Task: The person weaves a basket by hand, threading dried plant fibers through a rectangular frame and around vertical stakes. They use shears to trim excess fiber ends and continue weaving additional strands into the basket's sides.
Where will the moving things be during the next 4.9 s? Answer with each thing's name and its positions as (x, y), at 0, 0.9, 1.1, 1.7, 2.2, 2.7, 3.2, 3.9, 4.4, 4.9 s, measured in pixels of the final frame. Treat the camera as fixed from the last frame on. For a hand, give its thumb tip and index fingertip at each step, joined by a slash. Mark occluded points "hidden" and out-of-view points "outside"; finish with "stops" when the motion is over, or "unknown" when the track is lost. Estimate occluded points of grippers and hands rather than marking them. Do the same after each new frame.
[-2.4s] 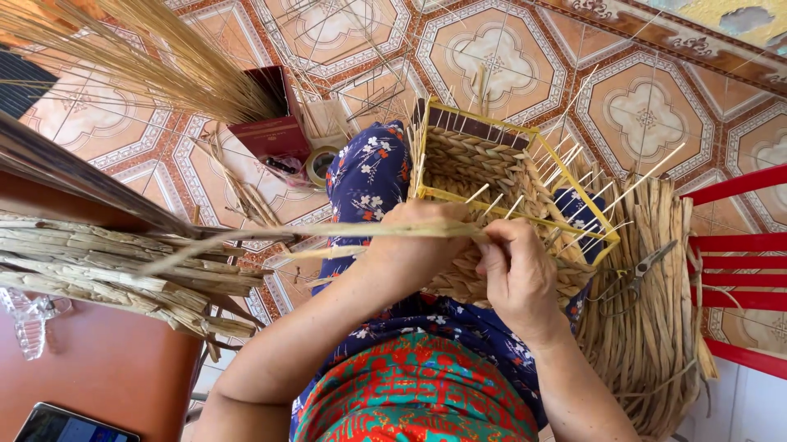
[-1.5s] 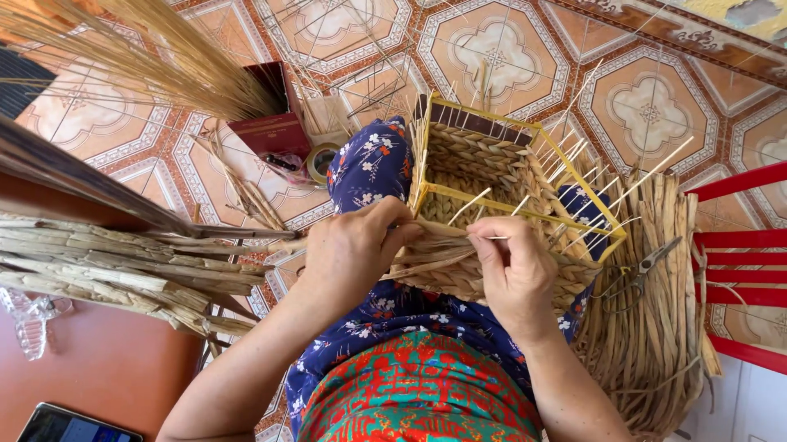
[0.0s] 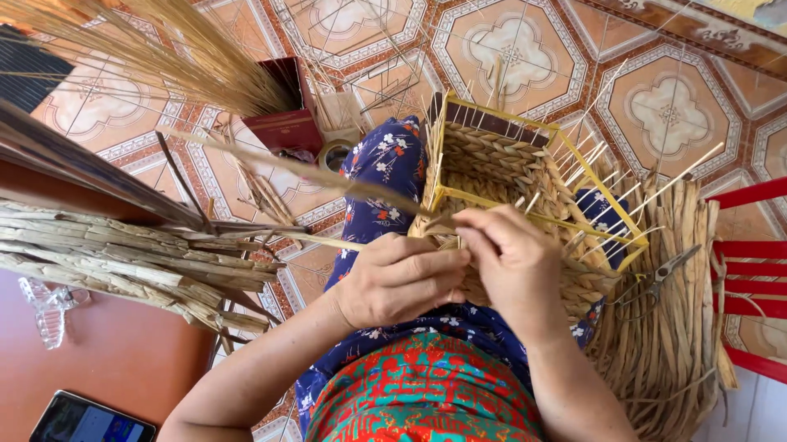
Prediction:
woven basket with yellow frame: (523, 203) (523, 204) (520, 203) (524, 207) (524, 211) (522, 213) (518, 215) (512, 214) stops
metal shears: (662, 273) (662, 273) (662, 273) (662, 273) (662, 273) (662, 273) (662, 273) (657, 278) (658, 354) (568, 330)
long dried fiber strand: (332, 182) (322, 232) (348, 213) (371, 227) (338, 216) (286, 251) (563, 213) (331, 201) (355, 195) (355, 195)
left hand: (461, 292)/(462, 276) (437, 244)/(432, 197) (420, 270)/(450, 218) (413, 261)/(406, 235) (426, 257)/(417, 245) (433, 218)/(450, 201) (398, 202)/(405, 193) (277, 167)/(303, 162) (323, 195)/(321, 191) (506, 319)/(509, 309)
right hand: (465, 226)/(466, 214) (478, 212)/(482, 212) (485, 228)/(490, 207) (451, 220)/(454, 211) (454, 237)/(451, 213) (444, 249)/(446, 218) (692, 308)/(689, 300) (625, 286)/(647, 292) (627, 354)/(674, 342) (554, 341)/(600, 327)

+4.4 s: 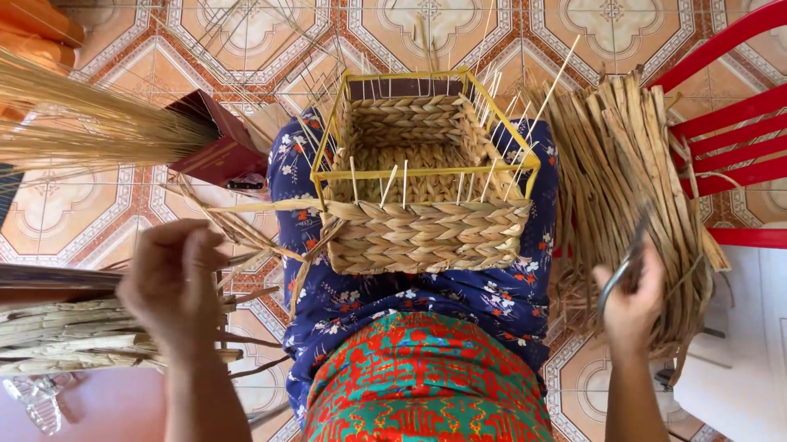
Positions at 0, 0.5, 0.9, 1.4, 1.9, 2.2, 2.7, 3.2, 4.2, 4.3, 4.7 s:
woven basket with yellow frame: (421, 176) (419, 184) (417, 184) (423, 184) (419, 185) (416, 186) (416, 191) (414, 190) stops
metal shears: (628, 260) (529, 269) (531, 263) (536, 266) (537, 262) (575, 251) (491, 251) (472, 241) (494, 247) (502, 248) (553, 257)
left hand: (207, 231)/(206, 227) (430, 288)/(427, 277) (420, 285)/(416, 277) (401, 286)/(399, 277) (390, 280)/(389, 270) (347, 262)/(344, 248) (395, 197)/(383, 169) (396, 198)/(388, 183) (404, 182)/(392, 187) (403, 179)/(391, 184) (415, 171)/(401, 135)
right hand: (597, 271)/(637, 245) (516, 285)/(550, 258) (523, 267)/(542, 246) (520, 288)/(543, 254) (521, 272)/(544, 248) (545, 276)/(575, 228) (482, 303)/(489, 235) (466, 281)/(463, 223) (495, 288)/(487, 233) (501, 286)/(492, 233) (550, 306)/(562, 242)

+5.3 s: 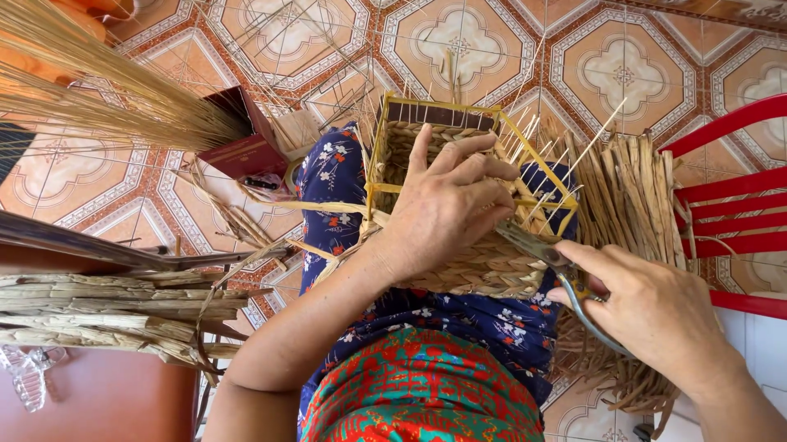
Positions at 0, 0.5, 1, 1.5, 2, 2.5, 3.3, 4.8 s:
woven basket with yellow frame: (465, 199) (465, 199) (464, 200) (465, 200) (461, 200) (459, 199) (457, 201) (435, 204)
metal shears: (556, 259) (553, 260) (558, 259) (548, 255) (597, 284) (563, 252) (675, 215) (628, 223)
left hand: (503, 215)/(499, 206) (500, 215)/(499, 206) (502, 218)/(498, 207) (506, 221)/(499, 211) (491, 179)/(498, 149) (530, 229)/(525, 217) (411, 147)/(417, 126) (400, 249)/(400, 228)
right hand: (556, 304)/(560, 244) (547, 305)/(555, 240) (543, 308)/(558, 243) (529, 297)/(545, 233) (582, 335)/(602, 275) (546, 299)/(571, 242) (638, 227)/(658, 206) (453, 270)/(430, 231)

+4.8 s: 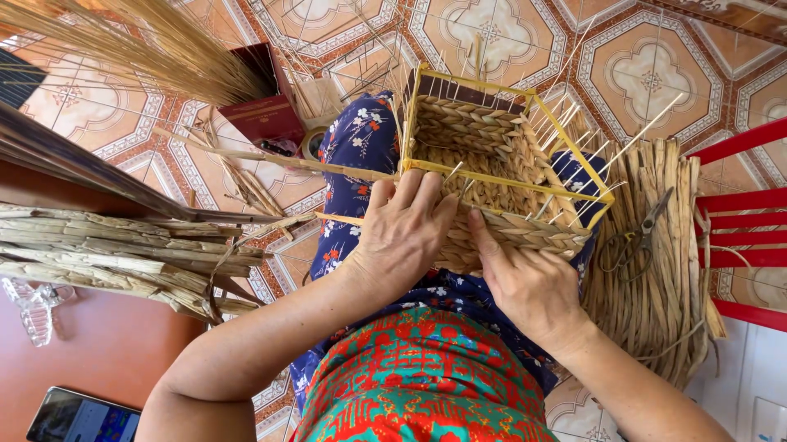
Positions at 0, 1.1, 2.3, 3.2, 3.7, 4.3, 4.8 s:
woven basket with yellow frame: (494, 178) (516, 180) (516, 180) (531, 177) (527, 171) (527, 177) (515, 179)
metal shears: (647, 226) (647, 226) (647, 226) (654, 235) (731, 288) outside outside
flat tan fiber strand: hidden hidden hidden hidden hidden (728, 300) (706, 342)
left hand: (440, 224)/(443, 203) (531, 236)/(554, 204) (548, 208)/(539, 204) (517, 299)/(549, 290) (517, 292)/(549, 282) (517, 297)/(549, 285) (598, 322)/(607, 307)
right hand: (488, 253)/(474, 210) (533, 271)/(537, 230) (587, 271)/(595, 248) (621, 250)/(641, 252) (699, 292)/(721, 292) (767, 292)/outside (763, 321)/outside

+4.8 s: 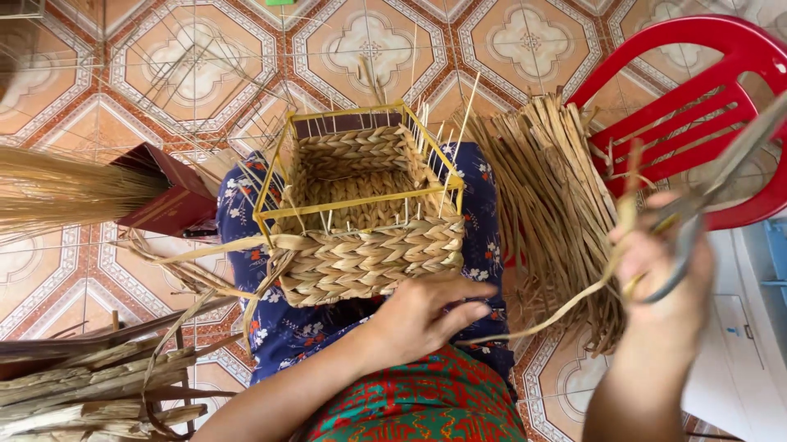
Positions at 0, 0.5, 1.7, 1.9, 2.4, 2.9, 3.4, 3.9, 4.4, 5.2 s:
metal shears: (695, 203) (503, 302) (479, 290) (493, 269) (478, 333) (500, 281) (570, 211) (562, 186) (558, 179) (558, 179)
flat tan fiber strand: (603, 280) (421, 193) (453, 265) (441, 266) (295, 224) (293, 252) (294, 246) (338, 284) (435, 262) (482, 255)
left hand: (480, 310)/(487, 291) (455, 225)/(473, 209) (457, 299)/(456, 327) (449, 289)/(449, 317) (222, 219)/(270, 216) (184, 255)/(235, 245) (178, 265)/(227, 241) (327, 312)/(334, 305) (384, 292)/(392, 277) (436, 341)/(412, 355)
right hand: (636, 242)/(657, 215) (485, 323)/(496, 287) (463, 321)/(474, 263) (477, 305)/(480, 263) (485, 376)/(461, 325) (497, 323)/(480, 275) (551, 218)/(559, 203) (561, 201)/(553, 195) (434, 264)/(424, 266) (531, 183)/(518, 192)

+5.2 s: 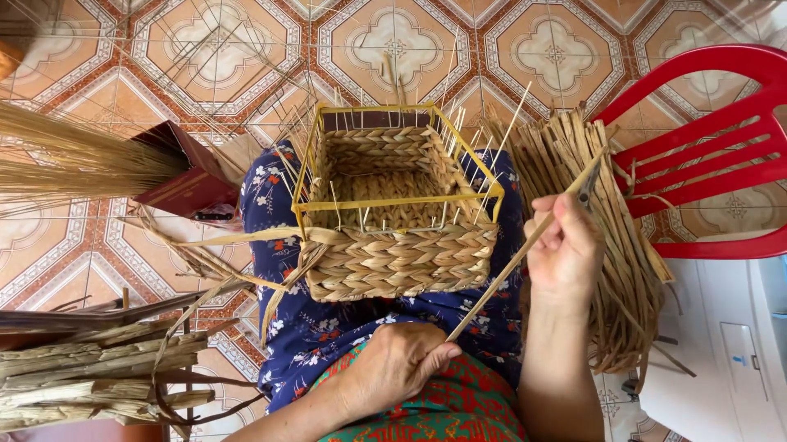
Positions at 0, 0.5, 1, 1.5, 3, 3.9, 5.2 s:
woven basket with yellow frame: (393, 205) (393, 205) (393, 205) (393, 205) (369, 200) stops
flat tan fiber strand: (510, 268) (513, 260) (527, 269) (531, 349) (394, 240) (421, 258) (416, 295)
left hand: (458, 350)/(430, 361) (443, 354)/(419, 361) (439, 361)/(420, 369) (417, 329)/(417, 286) (351, 239)/(338, 239) (351, 263)/(360, 231) (357, 265)/(365, 236)
right hand: (566, 200)/(551, 208) (615, 153)/(595, 164) (678, 138)/(653, 149) (634, 333)/(638, 283) (398, 238)/(400, 234) (457, 265)/(454, 253) (382, 255)/(379, 247)

